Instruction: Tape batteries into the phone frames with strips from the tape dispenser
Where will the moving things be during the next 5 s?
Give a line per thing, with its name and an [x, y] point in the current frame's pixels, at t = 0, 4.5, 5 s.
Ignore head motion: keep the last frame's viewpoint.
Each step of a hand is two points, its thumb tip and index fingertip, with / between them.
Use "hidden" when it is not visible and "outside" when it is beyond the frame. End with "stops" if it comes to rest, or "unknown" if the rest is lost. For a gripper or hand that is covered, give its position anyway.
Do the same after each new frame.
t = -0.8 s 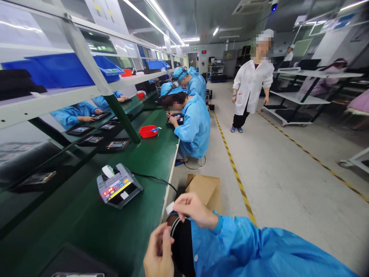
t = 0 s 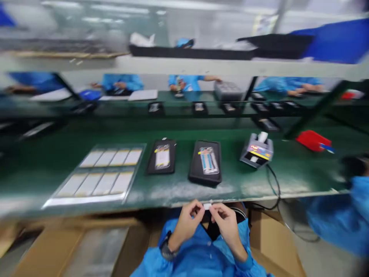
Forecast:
left hand: [207, 207]/[205, 214] [214, 150]/[209, 153] [244, 148]/[243, 148]
right hand: [210, 206]/[209, 211] [267, 134]/[273, 138] [258, 129]/[268, 135]

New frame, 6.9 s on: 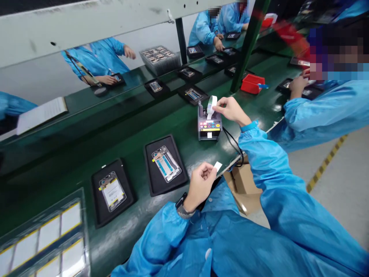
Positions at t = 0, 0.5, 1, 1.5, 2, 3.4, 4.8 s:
white tape roll: [213, 104] [209, 108] [207, 107] [207, 112] stops
bunch of white tape strips: [217, 166] [205, 188] [205, 188] [205, 189] [205, 189] [203, 175] [200, 176]
left hand: [217, 168]/[214, 174] [207, 189]/[204, 195] [206, 190]/[204, 195] [206, 190]/[204, 195] [205, 191]/[203, 195] [204, 177]/[205, 181] [202, 178]/[202, 182]
right hand: [211, 109]/[216, 111] [208, 113]/[212, 115] [207, 108]/[211, 111] [221, 135]/[221, 138] [220, 130]/[218, 126] [204, 177]/[206, 183] [202, 177]/[205, 180]

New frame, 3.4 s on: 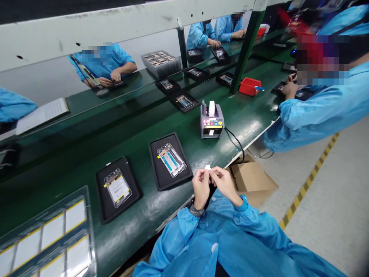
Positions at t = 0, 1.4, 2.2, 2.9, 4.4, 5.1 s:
right hand: [209, 170]/[210, 176] [206, 170]/[209, 174] [211, 132]/[213, 136] [207, 170]/[210, 174] [208, 164]/[210, 166] [210, 135]/[212, 138]

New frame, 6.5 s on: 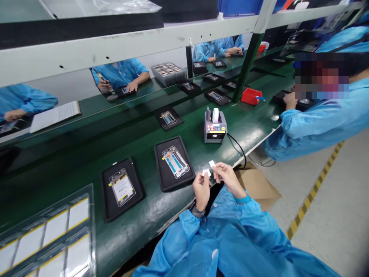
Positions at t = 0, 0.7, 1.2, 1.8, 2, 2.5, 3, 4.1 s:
white tape roll: [216, 115] [216, 115] [216, 115] [216, 115] [216, 115] [216, 115] [215, 114] [201, 209]
left hand: [207, 172]/[208, 178] [208, 173]/[208, 178] [208, 174]/[209, 180] [208, 173]/[209, 180] [207, 172]/[208, 179] [210, 174]/[211, 177] [210, 174]/[211, 180] [200, 203]/[201, 208]
right hand: [212, 165]/[214, 170] [218, 144]/[219, 145] [215, 136]/[217, 136] [213, 139]/[215, 142] [212, 164]/[214, 164] [209, 176]/[211, 176] [217, 107]/[220, 115] [209, 214]/[210, 214]

